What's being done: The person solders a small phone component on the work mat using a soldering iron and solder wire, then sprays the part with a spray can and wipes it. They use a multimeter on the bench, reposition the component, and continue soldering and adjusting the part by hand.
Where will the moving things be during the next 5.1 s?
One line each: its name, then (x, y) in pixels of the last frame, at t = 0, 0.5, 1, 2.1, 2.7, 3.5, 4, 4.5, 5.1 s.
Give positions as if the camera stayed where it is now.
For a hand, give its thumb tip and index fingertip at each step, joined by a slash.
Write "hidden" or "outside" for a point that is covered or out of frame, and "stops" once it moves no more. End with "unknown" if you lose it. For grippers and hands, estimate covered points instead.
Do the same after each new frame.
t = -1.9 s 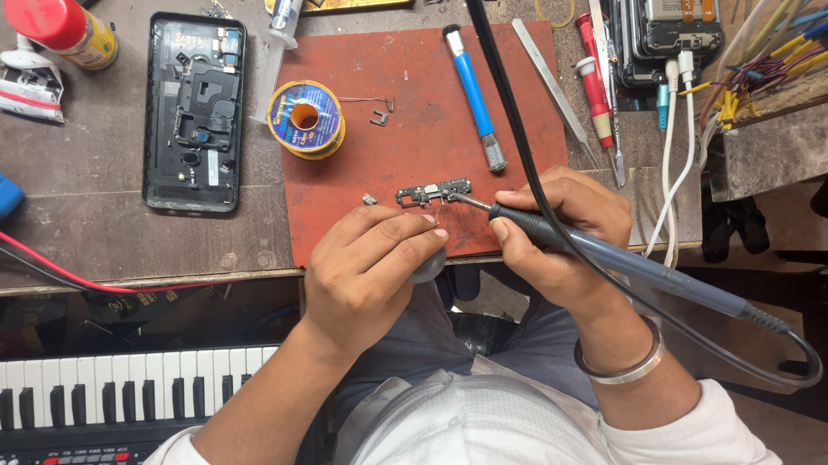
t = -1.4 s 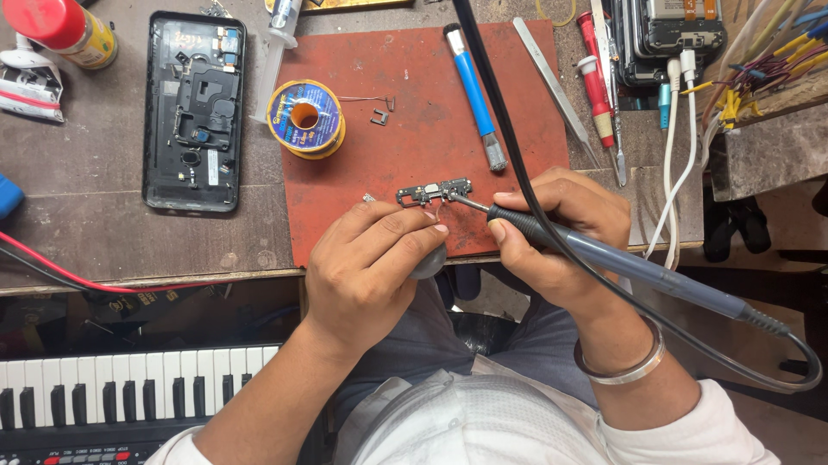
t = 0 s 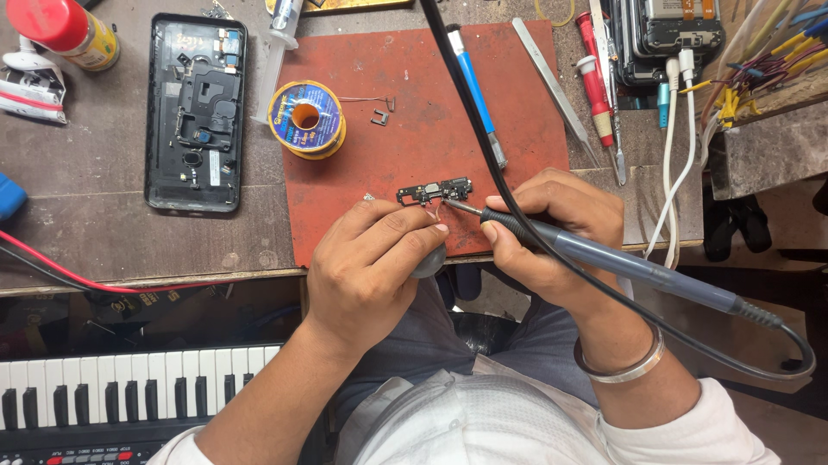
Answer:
grey-blue soldering iron: (602, 256) (598, 257) (595, 257) (607, 252) (615, 254) (611, 257) (615, 254) (635, 198) outside
green desoldering wick spool: (428, 258) (427, 258) (427, 257) (431, 267) (389, 262) (150, 240) (136, 246) (122, 247) (122, 247)
left hand: (412, 249)/(437, 227) (411, 253)/(435, 226) (411, 252)/(434, 225) (422, 252)/(438, 235) (408, 247)/(406, 240) (180, 272)/(126, 275) (167, 271)/(138, 290) (365, 304)/(354, 312) (340, 309)/(331, 316)
right hand: (492, 222)/(497, 201) (491, 225)/(501, 211) (490, 225)/(500, 211) (502, 218)/(510, 194) (510, 213)/(519, 192) (534, 251)/(545, 228) (536, 255)/(552, 235) (561, 187)/(590, 168) outside

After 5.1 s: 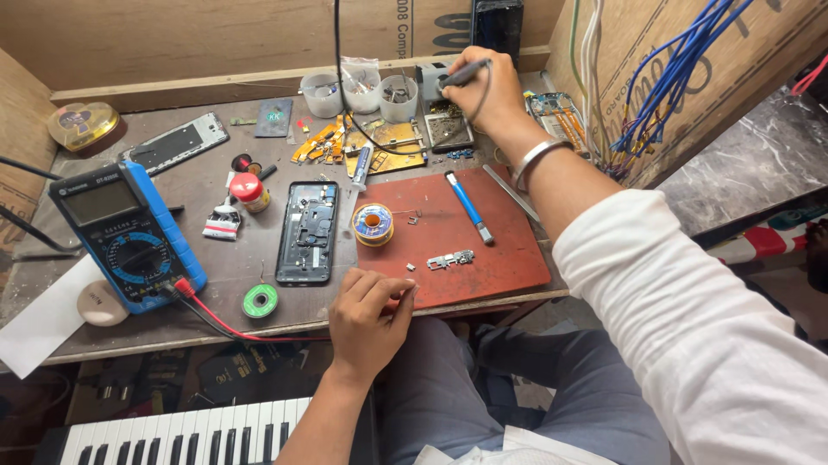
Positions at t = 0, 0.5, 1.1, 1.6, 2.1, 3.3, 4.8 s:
small phone circuit board: (450, 260) (450, 260) (445, 257) (451, 257) (449, 263) (440, 271) (438, 279)
left hand: (410, 288)/(406, 286) (413, 286)/(409, 281) (422, 275)/(418, 264) (429, 271)/(422, 261) (429, 266)/(426, 261) (451, 263)/(445, 255) (454, 257)/(447, 244)
right hand: (432, 80)/(440, 64) (482, 115)/(473, 87) (474, 275)/(474, 252) (474, 264)/(476, 231) (467, 276)/(463, 243) (471, 270)/(473, 241) (480, 250)/(481, 230)

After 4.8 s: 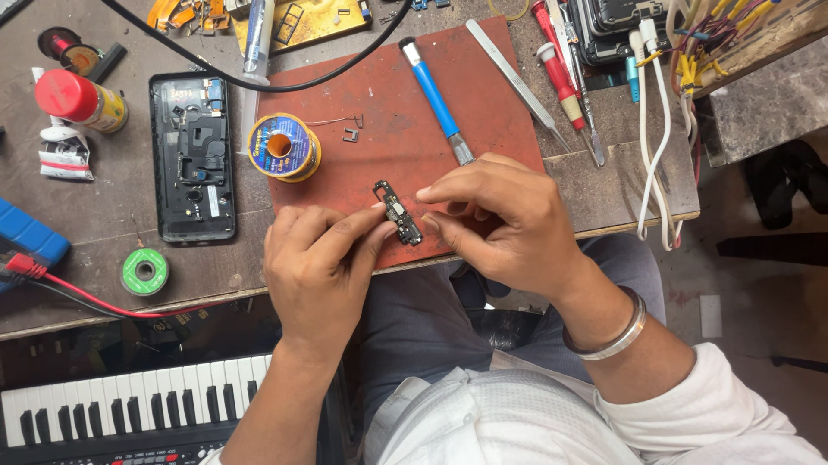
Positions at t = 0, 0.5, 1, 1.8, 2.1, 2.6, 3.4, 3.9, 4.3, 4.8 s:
small phone circuit board: (397, 213) (388, 218) (386, 220) (383, 222) (384, 222) (382, 221) (378, 218) (372, 229) (370, 244) (381, 243)
left hand: (391, 227)/(377, 208) (382, 237)/(367, 212) (382, 243)/(366, 211) (380, 242)/(365, 228) (373, 240)/(363, 231) (374, 241)/(364, 229) (371, 238)/(364, 228) (365, 246)/(350, 226) (349, 252)/(339, 225) (356, 269)/(349, 256)
right hand: (428, 222)/(428, 192) (416, 237)/(396, 219) (408, 239)/(387, 218) (408, 240)/(387, 220) (408, 239)/(385, 221) (412, 228)/(395, 212) (413, 224)/(402, 215) (389, 264)/(380, 208) (396, 268)/(383, 232) (390, 210)/(375, 186)

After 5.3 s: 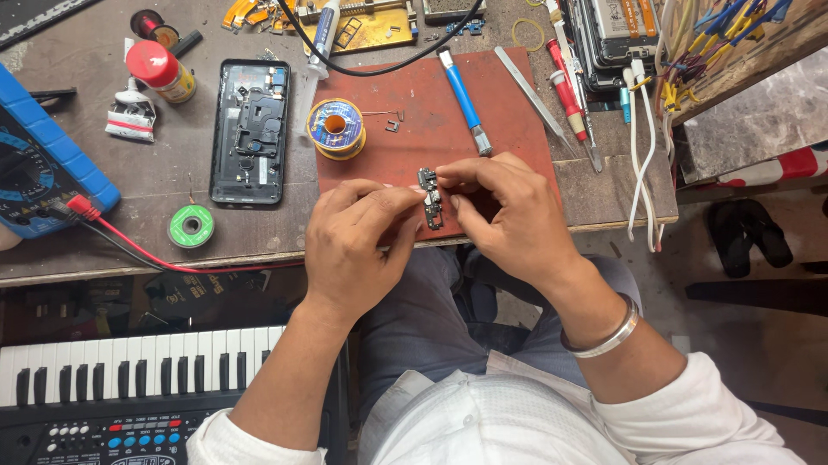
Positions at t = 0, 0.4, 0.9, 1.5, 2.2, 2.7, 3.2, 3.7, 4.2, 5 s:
left hand: (416, 217)/(417, 198) (408, 212)/(403, 187) (406, 202)/(401, 177) (407, 202)/(405, 184) (408, 202)/(406, 183) (408, 204)/(404, 183) (408, 203)/(404, 189) (409, 200)/(405, 190) (403, 205)/(404, 204) (418, 212)/(412, 202)
right hand: (457, 198)/(445, 170) (459, 187)/(431, 156) (447, 203)/(446, 184) (447, 204)/(441, 188) (444, 198)/(447, 184) (442, 200)/(444, 177) (441, 199)/(445, 175) (437, 195)/(444, 181) (437, 203)/(447, 191) (440, 208)/(443, 197)

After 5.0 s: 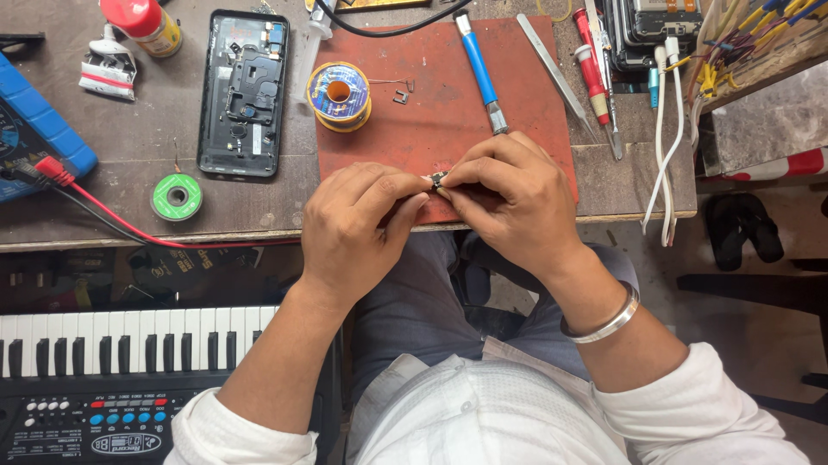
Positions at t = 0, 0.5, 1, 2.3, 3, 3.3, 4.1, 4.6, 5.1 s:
small phone circuit board: (436, 181) (436, 182) (429, 190) (425, 195) (427, 194) (427, 193) (421, 191) (428, 196) (430, 193)
left hand: (424, 195)/(418, 184) (414, 191)/(428, 173) (415, 193)/(417, 165) (412, 193)/(401, 183) (412, 191)/(398, 183) (412, 191)/(396, 183) (407, 190)/(380, 196) (416, 206)/(400, 202) (417, 210)/(409, 200)
right hand: (447, 192)/(452, 179) (447, 188)/(454, 178) (446, 190)/(451, 177) (442, 191)/(442, 178) (444, 184)/(441, 172) (447, 185)/(446, 175) (440, 188)/(436, 176) (446, 204)/(442, 190) (451, 210)/(443, 187)

